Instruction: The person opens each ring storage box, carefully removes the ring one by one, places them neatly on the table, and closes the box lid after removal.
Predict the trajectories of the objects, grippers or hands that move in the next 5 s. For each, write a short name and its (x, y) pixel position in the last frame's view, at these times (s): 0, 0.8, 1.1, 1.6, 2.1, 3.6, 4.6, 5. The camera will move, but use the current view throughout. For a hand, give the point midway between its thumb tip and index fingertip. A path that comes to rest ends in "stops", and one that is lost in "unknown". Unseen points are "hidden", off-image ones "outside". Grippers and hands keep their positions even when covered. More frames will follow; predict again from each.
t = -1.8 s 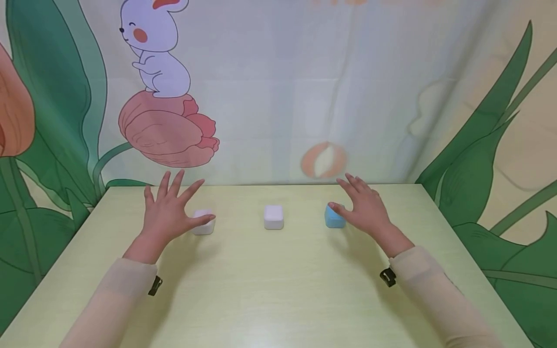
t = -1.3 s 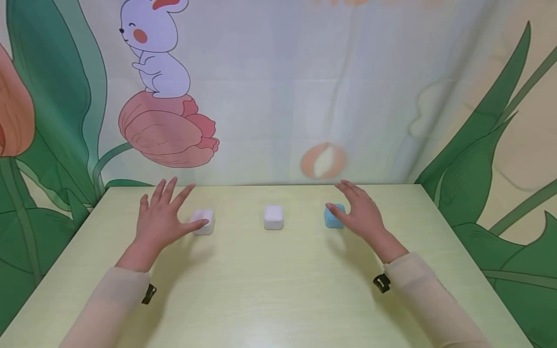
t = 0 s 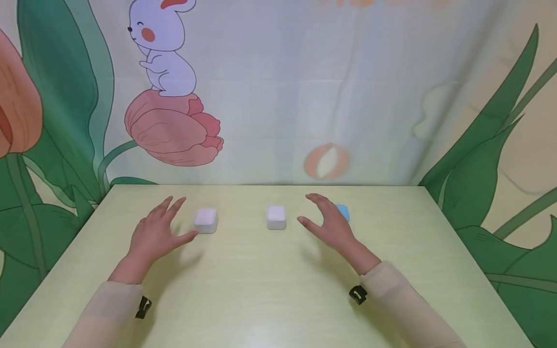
right hand: (295, 204) (271, 211) (262, 211) (247, 210) (238, 207) (218, 209) (213, 210) (212, 211)

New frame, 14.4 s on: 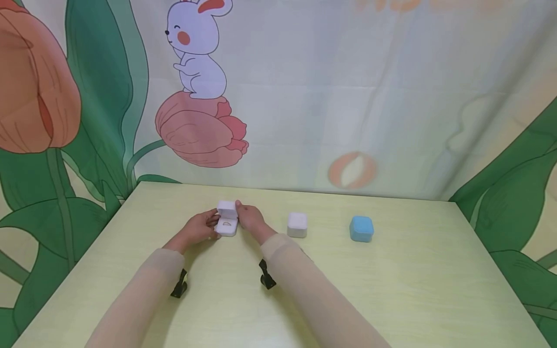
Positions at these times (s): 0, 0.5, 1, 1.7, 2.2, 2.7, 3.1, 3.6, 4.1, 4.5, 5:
right hand: (237, 201) (239, 203) (237, 211) (231, 216) stops

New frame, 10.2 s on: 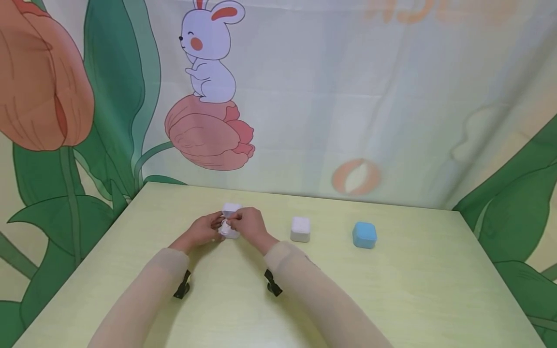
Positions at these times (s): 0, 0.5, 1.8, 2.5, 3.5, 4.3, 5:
small metal ring: (224, 221) (222, 219) (220, 234) (220, 247) (220, 257) (219, 261) (217, 261)
right hand: (228, 217) (228, 214) (225, 226) (225, 237) (224, 246) (223, 249) (222, 250)

